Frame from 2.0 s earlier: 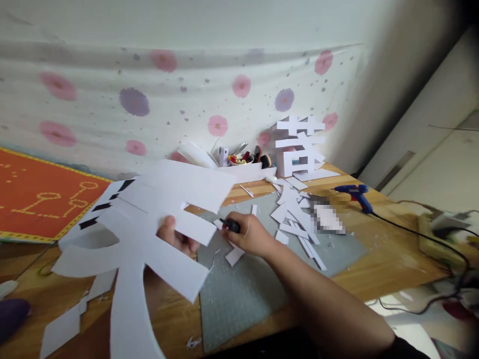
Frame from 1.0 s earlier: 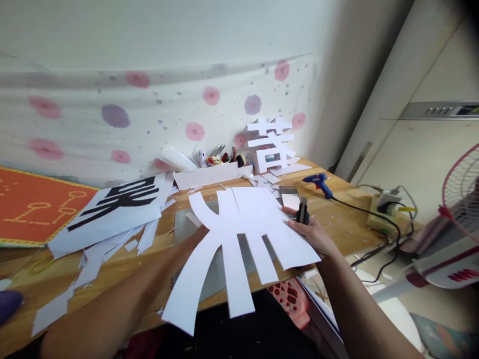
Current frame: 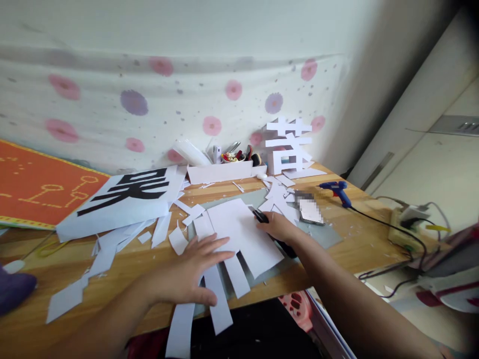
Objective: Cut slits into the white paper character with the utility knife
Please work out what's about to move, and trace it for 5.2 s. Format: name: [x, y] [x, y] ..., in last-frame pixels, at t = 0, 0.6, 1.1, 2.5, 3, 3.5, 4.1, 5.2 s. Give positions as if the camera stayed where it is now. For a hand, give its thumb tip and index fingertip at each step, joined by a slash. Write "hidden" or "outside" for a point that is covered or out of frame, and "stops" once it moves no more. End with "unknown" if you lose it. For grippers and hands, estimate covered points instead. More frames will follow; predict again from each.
black utility knife: [271, 229] [282, 213] [284, 222] [309, 260] [303, 259] [284, 268] [275, 270] [271, 275]
purple lidded bottle: [10, 290] [10, 290] [10, 290] outside hidden hidden hidden hidden
left hand: [216, 295]/[228, 251] [231, 264]/[235, 234] [226, 243]/[225, 225] [9, 282]/outside unknown
right hand: [258, 228]/[258, 225] [274, 220]/[279, 203] [280, 229]/[278, 214] [280, 246]/[281, 232] [271, 248]/[272, 235] [259, 256]/[256, 245] [252, 257]/[248, 247] [251, 262]/[245, 253]

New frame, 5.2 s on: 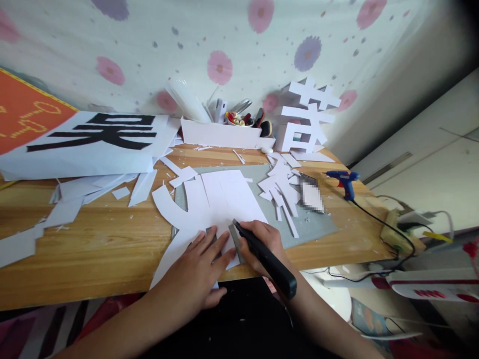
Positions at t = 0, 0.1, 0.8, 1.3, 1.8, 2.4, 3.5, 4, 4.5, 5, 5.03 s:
black utility knife: [265, 257] [273, 260] [262, 254] [259, 259] [281, 217] [266, 200] [267, 201] [270, 201] [285, 215] [276, 234] [275, 234]
right hand: [243, 240]/[239, 230] [246, 240]/[242, 230] [237, 237]/[234, 226] [238, 240]/[233, 230] [252, 218]/[252, 209] [245, 214]/[244, 209] [246, 215]/[245, 212] [246, 214]/[249, 213] [255, 213]/[254, 206] [245, 226]/[247, 217] [245, 226]/[247, 217]

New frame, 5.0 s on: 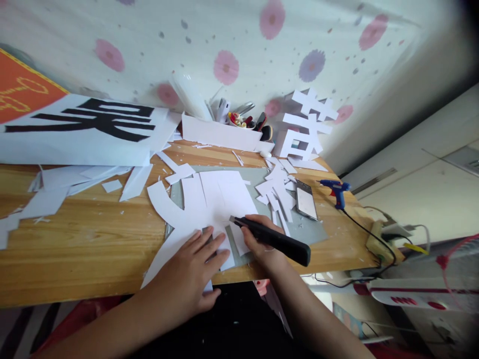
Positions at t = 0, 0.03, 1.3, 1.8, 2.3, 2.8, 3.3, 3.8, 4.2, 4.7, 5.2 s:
black utility knife: [272, 238] [271, 238] [262, 251] [258, 257] [274, 255] [260, 250] [258, 255] [260, 244] [259, 248] [269, 243] [256, 198]
left hand: [206, 283]/[228, 254] [207, 284]/[228, 254] [206, 284]/[229, 253] [207, 284]/[229, 253] [209, 277]/[227, 250] [209, 276]/[227, 252] [210, 274]/[225, 254] [212, 275]/[226, 254] [214, 273]/[226, 254] [215, 276]/[226, 255] [211, 275]/[224, 257]
right hand: [241, 229]/[244, 220] [241, 229]/[244, 220] [234, 234]/[237, 226] [233, 237]/[233, 232] [244, 236]/[244, 230] [235, 233]/[234, 227] [235, 237]/[233, 231] [235, 231]/[234, 223] [235, 233]/[232, 227] [242, 229]/[242, 220] [239, 211]/[239, 205]

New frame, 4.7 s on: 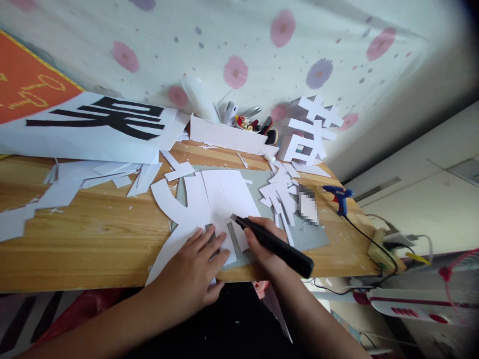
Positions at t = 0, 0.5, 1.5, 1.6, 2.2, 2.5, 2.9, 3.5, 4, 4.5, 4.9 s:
white paper character cutout: [211, 216] [211, 216] [210, 216] [210, 216] [210, 216] [210, 216] [210, 216] [206, 207] [207, 199] [209, 194] [208, 201]
black utility knife: [273, 244] [261, 199] [266, 203] [266, 203] [267, 219] [272, 224] [268, 226] [282, 221] [286, 220] [270, 212] [274, 206]
left hand: [218, 274]/[230, 254] [214, 273]/[228, 256] [217, 273]/[228, 255] [217, 273]/[227, 255] [217, 274]/[227, 255] [216, 274]/[228, 256] [216, 271]/[228, 260] [214, 259]/[225, 252] [228, 221]/[224, 219] [233, 224]/[227, 218] [235, 233]/[231, 221]
right hand: [247, 229]/[247, 220] [244, 211]/[244, 206] [246, 216]/[245, 213] [246, 216]/[245, 213] [244, 223]/[237, 219] [246, 223]/[242, 219] [242, 224]/[238, 219] [256, 217]/[254, 211] [265, 208]/[262, 204] [255, 205]/[254, 199] [257, 200]/[255, 195]

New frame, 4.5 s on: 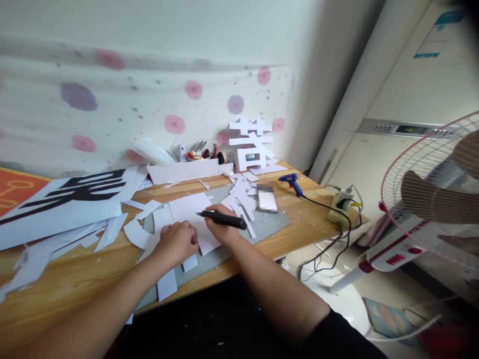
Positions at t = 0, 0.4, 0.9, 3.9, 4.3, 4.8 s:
white paper character cutout: [178, 225] [178, 232] [180, 234] [177, 235] stops
black utility knife: [222, 218] [226, 212] [221, 217] [275, 204] [249, 230] [240, 248]
right hand: [207, 217]/[206, 213] [208, 212]/[209, 210] [201, 217]/[205, 213] [251, 202]/[250, 200] [229, 225]/[220, 218] [225, 252]/[221, 235]

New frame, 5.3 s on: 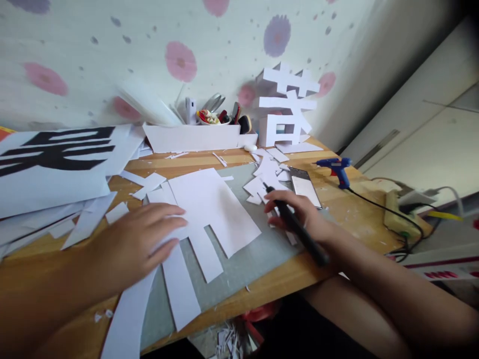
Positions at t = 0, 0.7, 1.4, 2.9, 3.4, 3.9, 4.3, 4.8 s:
white paper character cutout: [187, 221] [188, 227] [187, 222] [187, 220] [189, 222] [193, 224] [180, 236] [185, 236]
black utility knife: [296, 225] [312, 202] [275, 240] [263, 238] [293, 221] [249, 217] [263, 200] [246, 203]
left hand: [172, 233]/[181, 224] [207, 256]/[214, 242] [200, 237]/[204, 223] [196, 227]/[202, 224] [208, 248]/[213, 234] [210, 265]/[220, 240] [216, 262]/[222, 253] [213, 263]/[219, 254]
right hand: [269, 219]/[265, 203] [276, 198]/[273, 185] [256, 229]/[251, 214] [247, 236]/[242, 219] [261, 209]/[265, 192] [234, 212]/[234, 192] [232, 197]/[235, 180] [215, 203]/[220, 192]

